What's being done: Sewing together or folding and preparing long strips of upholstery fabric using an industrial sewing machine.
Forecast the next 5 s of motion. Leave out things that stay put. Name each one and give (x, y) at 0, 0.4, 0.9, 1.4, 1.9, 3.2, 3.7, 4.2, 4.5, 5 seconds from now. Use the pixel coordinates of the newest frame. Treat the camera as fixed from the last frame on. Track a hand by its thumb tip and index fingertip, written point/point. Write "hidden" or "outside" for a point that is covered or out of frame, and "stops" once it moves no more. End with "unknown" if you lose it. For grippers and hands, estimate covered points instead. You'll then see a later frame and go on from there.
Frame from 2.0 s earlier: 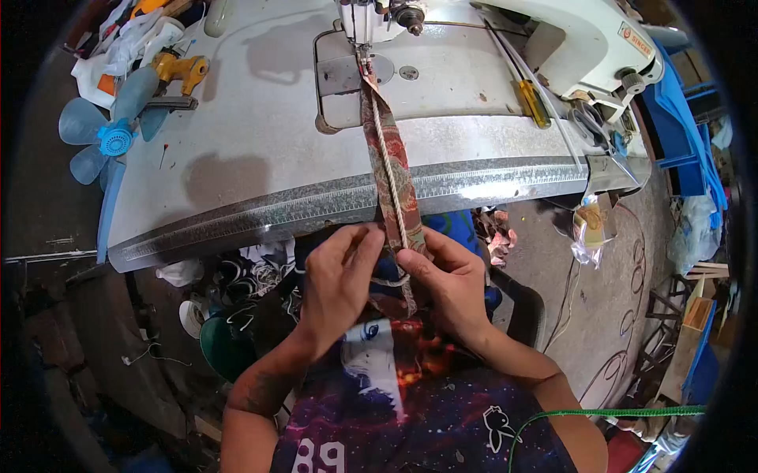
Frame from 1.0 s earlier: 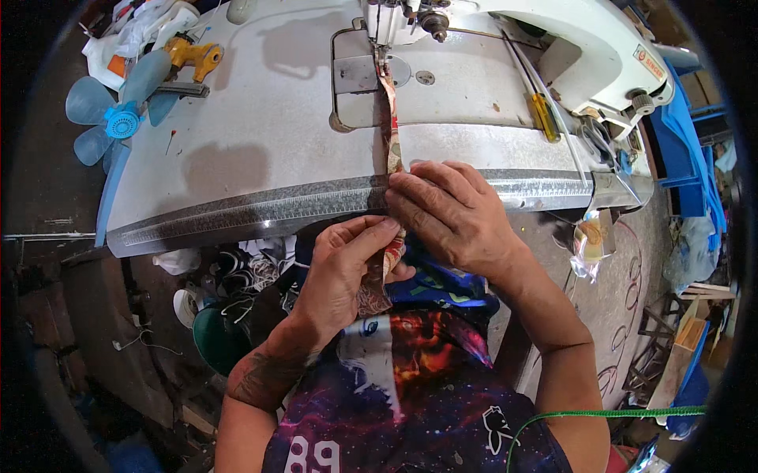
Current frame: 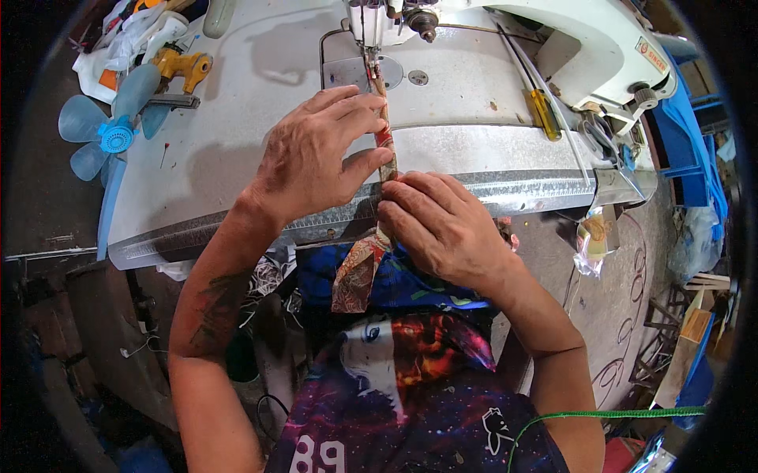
red patterned fabric strip: (388, 170) (385, 143) (387, 140) (385, 128) (367, 174) (379, 171) (389, 201) (398, 201) (403, 193) (390, 192)
white piping cord: hidden hidden hidden (345, 235) (351, 222) (357, 181) (371, 207) (393, 200) (397, 196) (375, 213)
left hand: (377, 151)/(374, 125) (377, 155)/(374, 126) (374, 146)/(374, 118) (374, 134)/(373, 107) (373, 115)/(374, 90) (360, 232)/(347, 223) (363, 287)/(358, 275) (375, 271)/(371, 264) (387, 238)/(394, 233) (388, 230)/(395, 230)
right hand: (399, 232)/(388, 203) (402, 227)/(387, 198) (399, 222)/(388, 189) (396, 210)/(385, 174) (394, 182)/(379, 149) (391, 218)/(396, 191) (392, 261)/(382, 252) (398, 265)/(394, 247) (405, 270)/(414, 223) (420, 271)/(407, 232)

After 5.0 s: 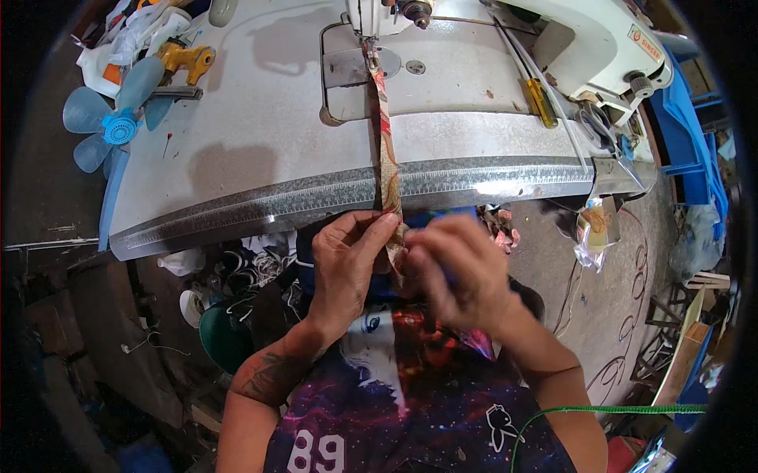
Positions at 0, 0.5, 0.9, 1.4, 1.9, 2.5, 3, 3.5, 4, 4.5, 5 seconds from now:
red patterned fabric strip: (388, 177) (387, 153) (387, 154) (386, 149) (382, 120) (385, 139) (384, 127) (379, 160) (372, 152) (358, 167) (385, 149)
white piping cord: (374, 198) (351, 216) (332, 231) (335, 230) (333, 230) (325, 232) (325, 232) (332, 229) (341, 220) (338, 208) (365, 167)
left hand: (386, 215)/(394, 216) (381, 209)/(384, 216) (370, 105)/(378, 88) (378, 123)/(376, 96) (379, 135)/(375, 96) (376, 122)/(375, 87) (377, 109)/(375, 81) (369, 94)/(378, 80) (355, 93)/(372, 74) (345, 101)/(345, 91) (349, 250)/(341, 246)
right hand: (418, 256)/(404, 215) (409, 220)/(389, 193) (402, 221)/(391, 194) (404, 218)/(398, 189) (399, 209)/(400, 186) (396, 192)/(394, 178) (396, 185)/(393, 166) (390, 155)/(395, 140) (385, 128)/(389, 116) (382, 112)/(379, 85) (381, 246)/(388, 236)

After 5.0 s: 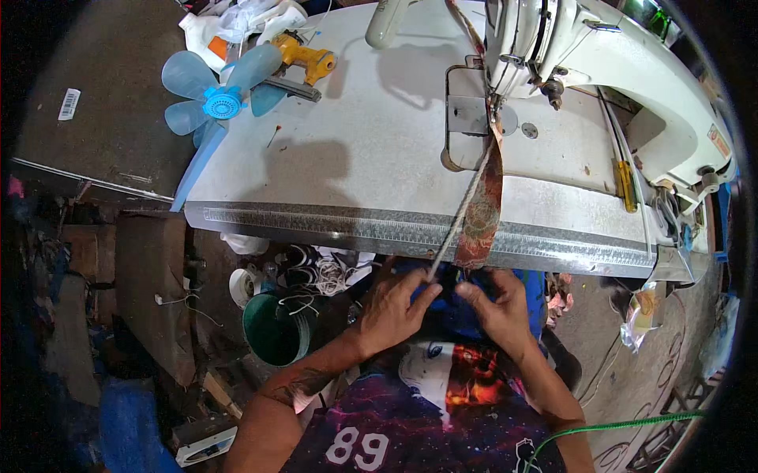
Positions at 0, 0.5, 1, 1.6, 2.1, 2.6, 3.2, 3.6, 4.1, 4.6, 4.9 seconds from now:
red patterned fabric strip: (486, 199) (492, 225) (495, 222) (492, 218) (494, 202) (491, 201) (490, 194) (491, 188) (493, 174) (479, 207) (481, 196)
white piping cord: (463, 210) (482, 228) (494, 216) hidden hidden hidden hidden hidden (449, 260) (455, 242) (454, 232)
left hand: (430, 284)/(423, 277) (465, 334)/(460, 330) (484, 260)/(490, 261) (481, 257)/(489, 262) (477, 164)/(473, 155) (491, 181)/(486, 158) (486, 183)/(485, 158) (487, 172)/(489, 149) (489, 158)/(488, 136) (485, 136)/(488, 122) (477, 135)/(485, 124)
right hand: (460, 288)/(468, 279) (478, 293)/(474, 295) (489, 301)/(506, 261) (511, 268)/(502, 232) (490, 266)/(488, 239) (487, 259)/(489, 236) (480, 256)/(488, 234) (483, 252)/(490, 229) (487, 233)/(495, 214) (493, 200)/(494, 173) (488, 186)/(497, 171)

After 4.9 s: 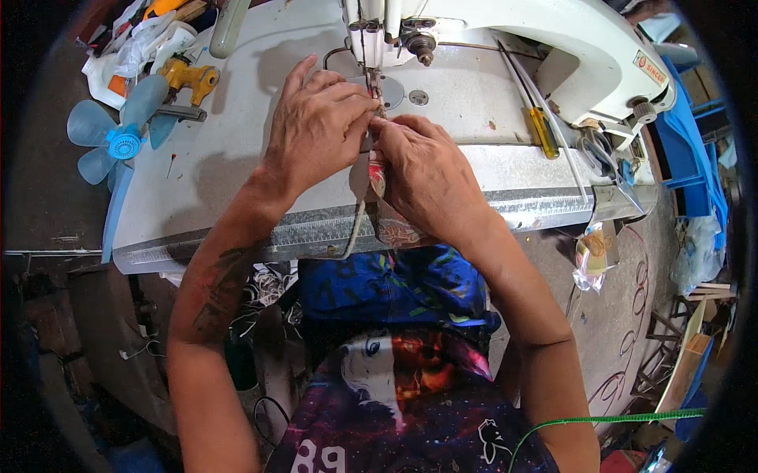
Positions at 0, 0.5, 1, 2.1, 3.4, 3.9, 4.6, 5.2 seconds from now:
red patterned fabric strip: (378, 177) (387, 188) (400, 190) (409, 215) (390, 185) (388, 186) (383, 179) (384, 163)
white piping cord: (358, 221) (356, 209) (365, 182) (401, 212) (344, 258) hidden hidden (359, 251)
left hand: (364, 115)/(372, 102) (353, 114)/(361, 99) (352, 217)/(343, 208) (390, 256)/(396, 253) (345, 155)/(341, 143) (380, 163)/(374, 132) (376, 161)/(376, 127) (373, 142)/(377, 112)
right hand: (381, 166)/(388, 148) (384, 141)/(389, 126) (426, 256)/(438, 250) (411, 283)/(411, 265) (401, 256)/(390, 229) (398, 255)/(391, 227) (387, 255)/(384, 221) (396, 227)/(388, 198)

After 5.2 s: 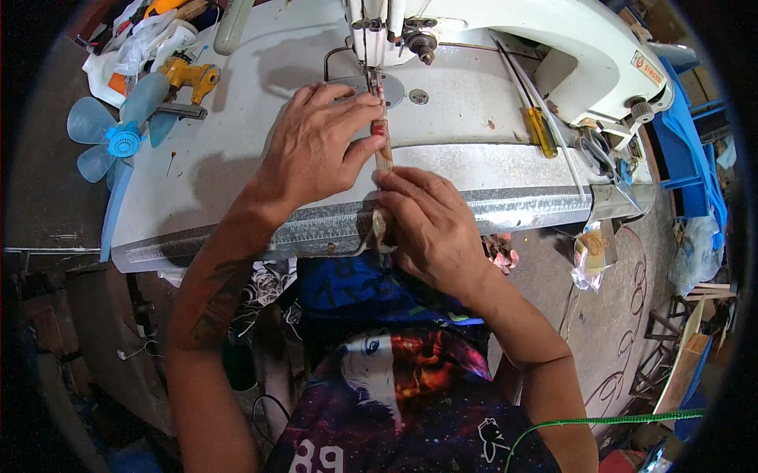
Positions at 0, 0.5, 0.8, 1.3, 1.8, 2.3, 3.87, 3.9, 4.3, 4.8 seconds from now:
red patterned fabric strip: (384, 161) (379, 188) (377, 189) (387, 190) (395, 192) (399, 211) (386, 186) (386, 185) (384, 187) (385, 171)
white piping cord: (359, 248) (360, 229) (357, 221) (350, 204) (361, 187) (392, 215) (329, 260) stops
left hand: (373, 141)/(377, 111) (369, 133)/(380, 112) (356, 125)/(375, 106) (351, 126)/(357, 106) (345, 220)/(340, 203) (395, 298)/(399, 277) (373, 143)/(369, 126) (377, 146)/(374, 129) (377, 162)/(373, 138) (382, 151)/(376, 127)
right hand: (396, 224)/(388, 196) (395, 190)/(389, 165) (389, 174)/(389, 155) (387, 143)/(379, 120) (415, 262)/(432, 240) (412, 262)/(395, 266) (400, 253)/(388, 226) (400, 253)/(388, 225) (396, 252)/(385, 223) (394, 228)/(385, 206)

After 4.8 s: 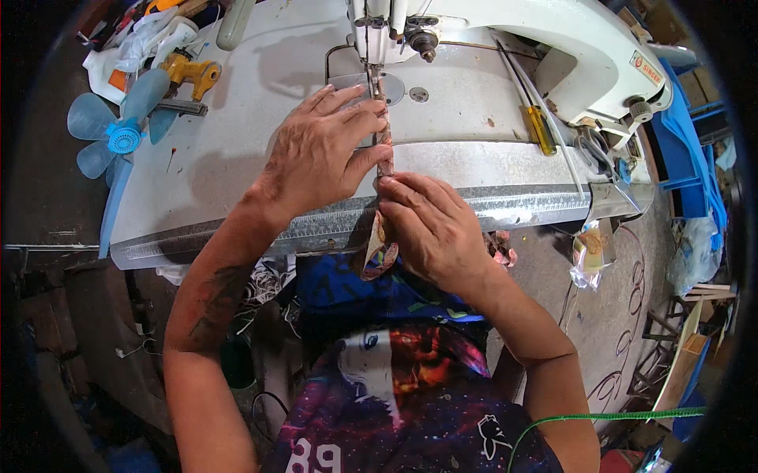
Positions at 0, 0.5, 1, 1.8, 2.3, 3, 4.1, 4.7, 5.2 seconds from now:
red patterned fabric strip: (385, 168) (383, 155) (374, 187) (360, 194) (383, 198) (416, 186) (388, 192) (389, 200) (386, 176)
white piping cord: (332, 253) (344, 250) (344, 243) (343, 229) (375, 131) (387, 195) (389, 180) hidden hidden
left hand: (382, 148)/(376, 125) (380, 134)/(376, 112) (372, 116)/(374, 99) (357, 117)/(372, 98) (362, 156)/(361, 133) (352, 283)/(344, 266) (388, 235)/(392, 235) (382, 225)/(399, 245) (384, 226)/(404, 252)
right hand: (394, 224)/(385, 203) (387, 215)/(383, 190) (387, 183)/(386, 160) (384, 140)/(384, 125) (406, 137)/(391, 108) (406, 284)/(402, 278) (405, 270)/(411, 230) (422, 250)/(413, 218) (411, 241)/(388, 212)

